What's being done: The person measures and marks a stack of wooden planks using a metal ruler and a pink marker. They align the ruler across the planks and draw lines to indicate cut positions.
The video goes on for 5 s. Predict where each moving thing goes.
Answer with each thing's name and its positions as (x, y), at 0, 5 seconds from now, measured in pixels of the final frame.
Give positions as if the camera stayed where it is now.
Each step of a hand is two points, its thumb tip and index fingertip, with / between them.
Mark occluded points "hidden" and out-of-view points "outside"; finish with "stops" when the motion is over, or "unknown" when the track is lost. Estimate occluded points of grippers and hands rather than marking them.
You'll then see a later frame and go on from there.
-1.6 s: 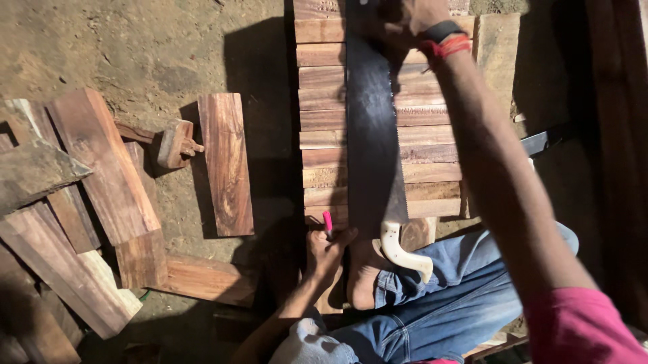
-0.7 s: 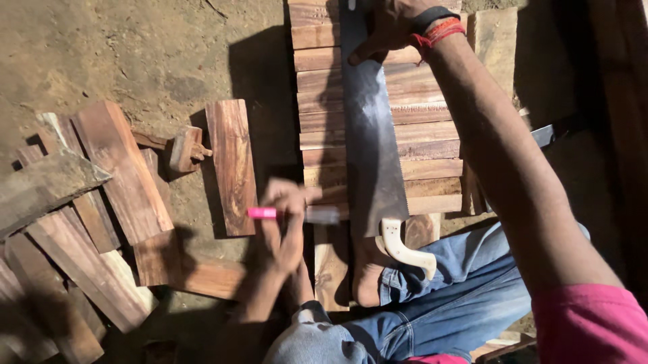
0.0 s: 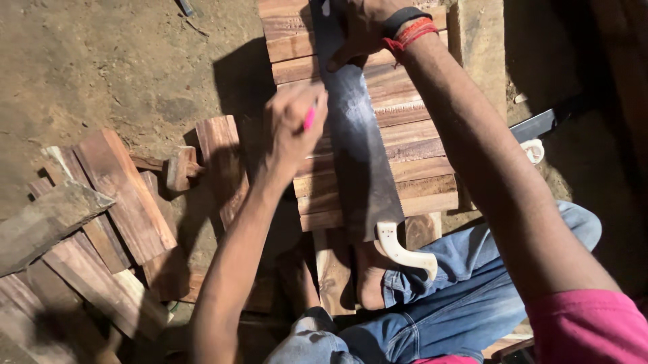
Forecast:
pink-capped marker pen: (313, 111) (319, 253)
left hand: (327, 96)/(319, 89) (340, 250)/(332, 266)
right hand: (333, 68)/(348, 37) (335, 63)/outside

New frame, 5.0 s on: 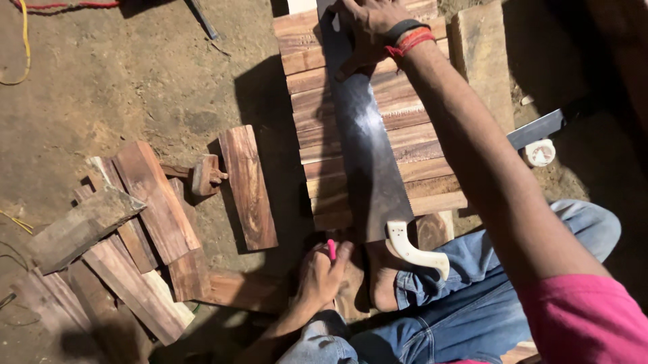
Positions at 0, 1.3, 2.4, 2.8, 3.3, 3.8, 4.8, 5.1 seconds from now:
hand saw with white handle: (366, 140) (187, 179) (172, 179) stops
pink-capped marker pen: (332, 252) (196, 279) (348, 256) (267, 247) (207, 253) (240, 252) (287, 244) (285, 246)
white tape measure: (540, 153) (546, 164) (398, 284) (371, 259) (352, 234) (355, 232) stops
left hand: (352, 249)/(344, 264) (205, 256)/(207, 255) (378, 274)/(368, 272) (298, 243)/(293, 242) (220, 233)/(214, 233) (249, 231)/(249, 233) (300, 224)/(299, 225) (295, 227)/(298, 228)
right hand: (344, 74)/(333, 6) (522, 182)/(549, 143) (381, 274)/(388, 251) (436, 240)/(438, 224) (487, 195)/(492, 186) (493, 195)/(494, 187) (482, 198)/(485, 189) (491, 199)/(494, 192)

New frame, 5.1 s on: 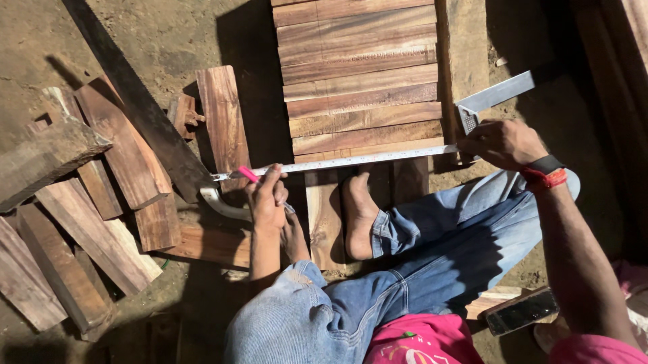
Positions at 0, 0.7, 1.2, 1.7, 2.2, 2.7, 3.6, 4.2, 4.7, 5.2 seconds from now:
pink-capped marker pen: (264, 188) (257, 190) (263, 187) (266, 182) (274, 144) (342, 165) (257, 184) (259, 180) (261, 185) (272, 173)
white tape measure: (342, 162) (366, 159) (368, 160) (371, 159) (373, 133) (380, 95) (350, 170) (351, 169) (357, 173) (365, 163)
left hand: (275, 169)/(278, 171) (268, 172)/(268, 169) (282, 170)/(278, 169) (286, 167)/(282, 165) (301, 147)/(294, 117) (363, 166)/(357, 166) (281, 169)/(276, 165) (283, 167)/(278, 165) (286, 174)/(282, 172) (299, 165)/(296, 167)
right hand: (466, 146)/(469, 142) (462, 148)/(465, 144) (462, 150)/(458, 138) (460, 149)/(458, 139) (426, 178)/(425, 177) (381, 167)/(377, 165) (417, 165)/(415, 162) (419, 165)/(422, 162) (423, 167)/(433, 162) (431, 152)/(433, 146)

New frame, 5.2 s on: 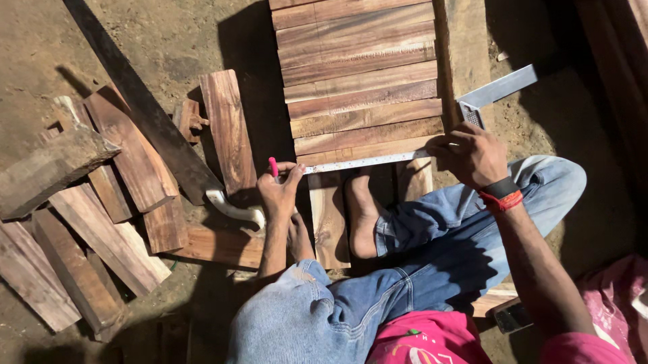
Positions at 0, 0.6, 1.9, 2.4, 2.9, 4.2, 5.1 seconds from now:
pink-capped marker pen: (275, 174) (263, 174) (301, 171) (302, 171) (301, 170) (270, 193) (272, 193)
left hand: (301, 165)/(298, 167) (259, 165)/(278, 162) (326, 165)/(326, 159) (327, 164)/(328, 157) (327, 164)/(326, 158) (299, 170)/(290, 163) (300, 170)/(291, 163)

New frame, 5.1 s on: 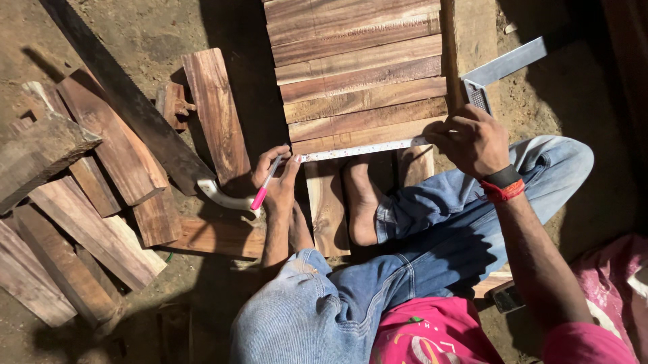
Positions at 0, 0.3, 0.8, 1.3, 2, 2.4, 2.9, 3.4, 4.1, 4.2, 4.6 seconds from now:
pink-capped marker pen: (267, 182) (268, 181) (267, 181) (267, 181) (267, 182) (268, 184) (301, 185) (318, 184) (324, 181) stops
white tape measure: (364, 150) (365, 149) (367, 149) (364, 149) (364, 149) (364, 149) (384, 150) (393, 146) stops
left hand: (296, 157)/(286, 150) (297, 156)/(286, 149) (295, 155)/(284, 148) (296, 156)/(285, 149) (296, 158)/(284, 149) (296, 158)/(284, 149) (320, 159)/(311, 149) (334, 158)/(326, 149) (336, 155)/(327, 146) stops
right hand: (430, 138)/(438, 131) (429, 139)/(439, 131) (433, 145)/(446, 136) (434, 143)/(431, 133) (429, 143)/(426, 136) (430, 144)/(426, 135) (460, 142)/(446, 131) (471, 146)/(459, 136) stops

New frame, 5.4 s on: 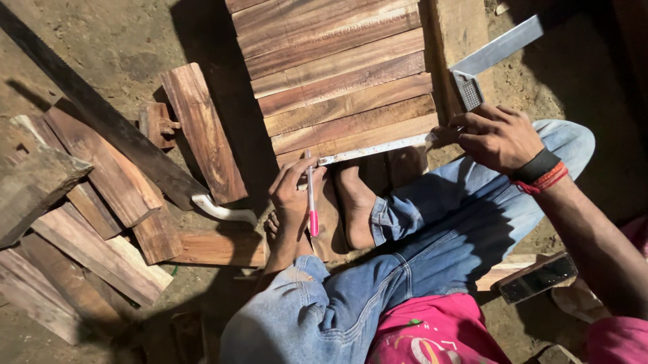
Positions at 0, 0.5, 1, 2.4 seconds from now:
pink-capped marker pen: (311, 193) (323, 170) (323, 155) (284, 208)
white tape measure: (377, 149) (389, 146) (388, 145) (363, 166)
left hand: (323, 169)/(312, 158) (353, 154)/(354, 146) (352, 150)/(351, 142) (301, 182)/(297, 172)
right hand: (460, 141)/(448, 135) (465, 144)/(449, 136) (462, 145)/(450, 136) (447, 160)/(430, 151)

